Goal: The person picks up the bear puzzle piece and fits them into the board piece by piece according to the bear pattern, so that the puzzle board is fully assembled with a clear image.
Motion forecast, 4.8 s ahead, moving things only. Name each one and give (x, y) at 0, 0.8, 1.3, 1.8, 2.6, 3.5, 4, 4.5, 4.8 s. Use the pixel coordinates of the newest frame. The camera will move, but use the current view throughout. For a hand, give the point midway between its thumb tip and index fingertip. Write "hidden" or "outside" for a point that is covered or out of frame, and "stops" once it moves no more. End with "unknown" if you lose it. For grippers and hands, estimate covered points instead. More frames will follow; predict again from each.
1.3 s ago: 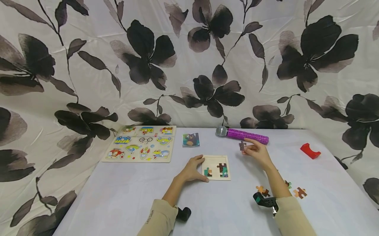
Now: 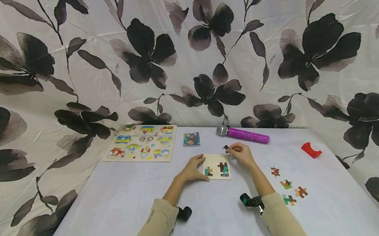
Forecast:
purple and brown puzzle piece: (226, 149) (223, 157) (223, 158) stops
right hand: (223, 149) (216, 156) (216, 157) (216, 159) stops

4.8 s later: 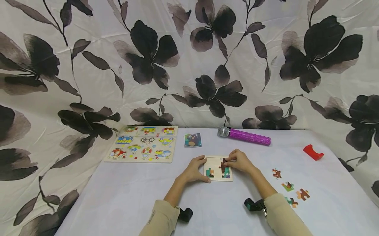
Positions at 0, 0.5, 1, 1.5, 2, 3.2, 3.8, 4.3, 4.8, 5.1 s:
brown bear head puzzle piece: (277, 174) (277, 174) (277, 174) (276, 173) (277, 169) (239, 152) (219, 157) stops
right hand: (219, 161) (221, 161) (253, 159) (267, 169) (267, 163) (234, 149) (214, 152) (210, 156) stops

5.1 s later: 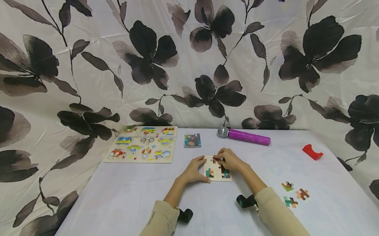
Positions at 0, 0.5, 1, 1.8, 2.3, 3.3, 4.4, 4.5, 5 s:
lime green and brown puzzle piece: (287, 186) (287, 186) (287, 186) (287, 186) (287, 186) hidden (281, 175) (278, 173) (263, 165)
right hand: (210, 159) (211, 160) (211, 160) (214, 163) (216, 164) (260, 167) (273, 177) (270, 174) (258, 161)

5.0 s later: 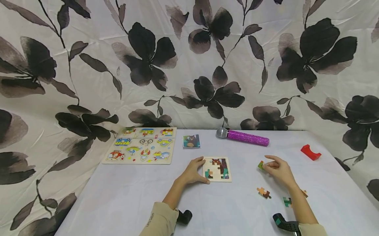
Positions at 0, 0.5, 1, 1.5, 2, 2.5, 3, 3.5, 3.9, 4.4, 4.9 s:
lime green and brown puzzle piece: (262, 165) (251, 155) (241, 151) (223, 155) (210, 159) stops
right hand: (257, 161) (244, 153) (234, 151) (217, 153) (203, 159) (202, 162) (203, 162) (204, 162) (205, 163) (214, 162) (249, 175)

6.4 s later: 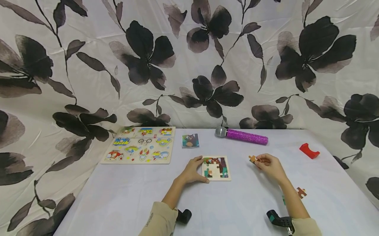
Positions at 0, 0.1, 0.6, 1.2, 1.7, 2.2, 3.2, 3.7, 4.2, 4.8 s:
orange and dark brown puzzle piece: (253, 159) (252, 158) (246, 152) (239, 150) (227, 156) (217, 169) (215, 171) (213, 173) stops
right hand: (249, 160) (248, 158) (242, 152) (233, 151) (222, 155) (211, 168) (209, 170) (209, 174) stops

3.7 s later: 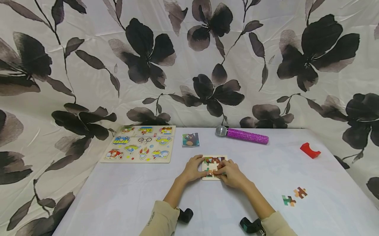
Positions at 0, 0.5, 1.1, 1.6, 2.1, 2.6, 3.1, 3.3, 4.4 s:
right hand: (209, 174) (208, 174) (207, 174) (207, 174) (209, 176) (211, 175) (212, 175) (213, 174) (240, 177)

